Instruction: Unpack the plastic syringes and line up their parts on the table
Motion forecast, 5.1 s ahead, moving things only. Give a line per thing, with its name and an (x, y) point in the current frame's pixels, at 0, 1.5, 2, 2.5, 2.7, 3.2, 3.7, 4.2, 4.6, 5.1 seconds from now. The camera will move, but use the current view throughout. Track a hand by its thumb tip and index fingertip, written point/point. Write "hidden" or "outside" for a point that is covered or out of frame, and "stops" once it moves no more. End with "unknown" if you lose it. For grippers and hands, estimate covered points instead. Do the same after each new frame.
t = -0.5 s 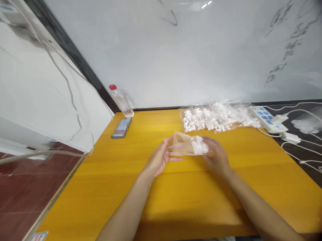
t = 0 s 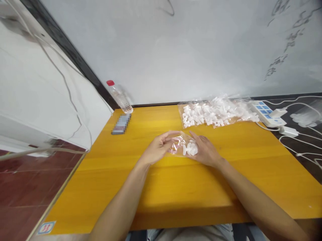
clear plastic syringe bag: (183, 145) (196, 143) (198, 136) (211, 135) (219, 138) stops
white syringe plunger: (190, 147) (190, 140) (172, 127) (150, 134) (160, 133) (164, 141) (162, 141) (162, 144) (158, 143) (157, 143)
clear syringe barrel: hidden (201, 143) (195, 132) (172, 132) (181, 130) (175, 137) (173, 137) (175, 141) (172, 141) (171, 141)
white syringe nozzle tip: hidden hidden (210, 131) (188, 129) (196, 127) (187, 131) (185, 131) (188, 138) (182, 137) (181, 138)
left hand: (178, 141)/(179, 135) (190, 142)/(189, 143) (163, 124)/(161, 126) (139, 133)/(139, 134) (150, 134)/(150, 135) (172, 144)/(168, 135) (169, 141)/(167, 138) (170, 148)/(168, 139) (167, 146)/(165, 139) (165, 148)/(164, 140)
right hand: (187, 154)/(190, 132) (190, 151)/(199, 127) (199, 143)/(204, 126) (209, 138)/(216, 123) (189, 127)/(185, 135) (181, 133)/(175, 137) (179, 134)/(176, 137) (179, 132)/(179, 144) (183, 132)/(189, 146) (181, 133)/(187, 146)

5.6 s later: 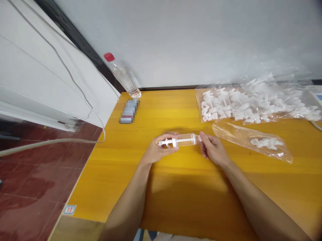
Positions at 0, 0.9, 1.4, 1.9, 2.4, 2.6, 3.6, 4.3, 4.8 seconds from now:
white syringe plunger: (170, 143) (165, 139) (165, 141) (137, 127) (136, 126) (147, 128) (146, 99) (146, 100) (142, 101)
clear syringe barrel: (186, 140) (180, 138) (180, 140) (146, 116) (145, 113) (159, 116) (158, 102) (154, 101) (150, 101)
white syringe nozzle tip: (200, 139) (198, 137) (198, 140) (175, 109) (164, 100) (164, 100) (168, 98) (159, 97) (159, 98)
left hand: (178, 150)/(177, 139) (171, 136)/(170, 134) (172, 141)/(170, 136) (138, 123)/(136, 123) (140, 122)/(138, 121) (153, 127)/(148, 121) (161, 111)/(153, 98) (152, 110)/(152, 97) (150, 108)/(145, 91)
right hand: (200, 133)/(203, 148) (196, 140)/(193, 137) (195, 143)/(192, 136) (178, 111)/(177, 110) (164, 104)/(169, 101) (159, 107)/(160, 115) (168, 99)/(169, 96) (159, 99)/(159, 97) (159, 94)/(159, 85)

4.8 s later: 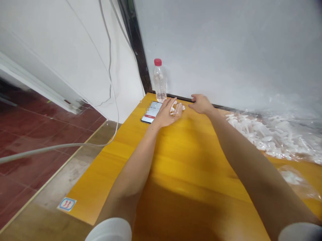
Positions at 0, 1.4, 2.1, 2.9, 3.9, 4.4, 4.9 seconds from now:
clear plastic syringe bag: (297, 182) (264, 177) (268, 174) (281, 181) (305, 188) stops
small white cone tip: hidden hidden hidden (219, 168) (194, 125) (187, 115) (186, 117)
small white cone tip: hidden hidden hidden hidden (200, 120) (188, 108) (186, 112)
left hand: (178, 116)/(178, 99) (233, 169)/(227, 163) (228, 172)/(228, 159) (225, 173)/(227, 161) (194, 123)/(192, 123) (186, 113)/(188, 110) (187, 118)/(188, 115)
right hand: (189, 105)/(190, 97) (294, 171)/(290, 175) (307, 164)/(304, 168) outside (201, 121)/(200, 122) (189, 113)/(187, 111) (196, 116)/(193, 113)

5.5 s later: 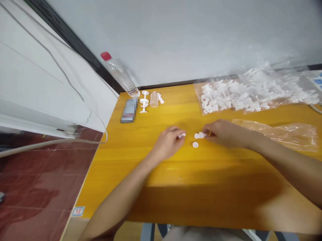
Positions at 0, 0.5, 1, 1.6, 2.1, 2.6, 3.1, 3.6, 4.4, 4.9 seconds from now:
clear plastic syringe bag: (279, 134) (279, 134) (279, 134) (279, 134) (279, 134) (279, 134) (279, 134) (279, 134) (279, 134) (264, 136)
small white cone tip: (182, 135) (162, 105) hidden hidden hidden hidden hidden hidden hidden hidden
small white cone tip: (195, 145) (195, 145) (189, 147) (159, 112) (163, 104) (160, 110) (158, 108) stops
small white cone tip: (197, 136) (197, 136) (197, 136) (197, 136) (193, 135) (173, 109) (162, 108) stops
left hand: (183, 136)/(187, 135) (162, 104)/(162, 103) (195, 149)/(191, 144) (160, 112)/(160, 108) (163, 103)/(164, 103) (159, 112)/(161, 108) (164, 117)/(165, 116) (162, 115)/(164, 112) (160, 114)/(160, 113) (214, 130)/(213, 122)
right hand: (207, 135)/(206, 137) (169, 104)/(168, 103) (165, 104)/(164, 102) (172, 110)/(174, 106) (198, 134)/(201, 139) (166, 113)/(172, 109) (160, 112)/(168, 108) (163, 113)/(167, 110) (163, 108)/(166, 109) (262, 135)/(268, 125)

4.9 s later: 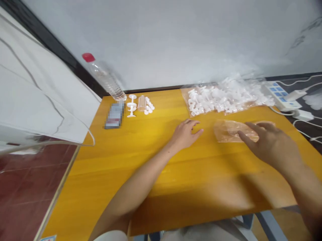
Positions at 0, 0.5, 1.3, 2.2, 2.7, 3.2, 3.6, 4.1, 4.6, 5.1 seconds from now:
clear plastic syringe bag: (241, 132) (265, 146) (283, 143) (292, 138) stops
clear plastic syringe bag: (192, 102) (192, 102) (192, 102) (192, 115) (201, 137) (198, 141) (202, 145) (208, 138) (229, 134) (240, 132)
white syringe plunger: hidden hidden hidden (193, 112) (200, 136) (202, 140) (202, 143) (197, 137) (175, 130) (189, 143)
clear syringe barrel: hidden hidden hidden (199, 120) (210, 135) (210, 139) (211, 141) (204, 135) (219, 130) (230, 132)
left hand: (202, 130)/(200, 122) (266, 156)/(260, 148) (241, 133)/(240, 117) (204, 142)/(204, 131) (185, 136)/(179, 127) (175, 142)/(167, 134) (194, 151)/(196, 148) (193, 139)/(194, 135) (160, 134)/(155, 131) (175, 144)/(170, 142)
right hand: (240, 131)/(244, 123) (255, 146)/(255, 131) (260, 148)/(260, 133) (200, 119)/(202, 116) (213, 151)/(213, 126) (212, 149)/(210, 131) (215, 151)/(212, 131) (219, 146)/(220, 124) (242, 136)/(239, 124) (229, 153)/(228, 131)

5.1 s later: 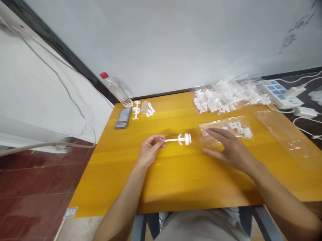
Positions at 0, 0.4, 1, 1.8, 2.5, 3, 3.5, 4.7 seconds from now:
white syringe plunger: (179, 140) (173, 138) (160, 102) (157, 104) stops
clear syringe barrel: (216, 129) (216, 129) (214, 131) (211, 133) (178, 136) (167, 135) (166, 133) (159, 114)
white syringe nozzle tip: (225, 128) (225, 128) (224, 128) (223, 128) (194, 131) (175, 131) (179, 127) (175, 103)
left hand: (165, 139)/(162, 138) (166, 146)/(167, 142) (158, 112)/(158, 112) (204, 140)/(203, 139) (175, 144)/(175, 135) (164, 132)/(166, 140) (164, 135)/(165, 135) (163, 120)/(157, 118)
right hand: (210, 148)/(209, 128) (186, 141)/(184, 134) (200, 130)/(199, 121) (230, 125)/(230, 124) (204, 121)/(214, 132) (179, 123)/(189, 136) (177, 126)/(183, 137) (179, 107)/(179, 106)

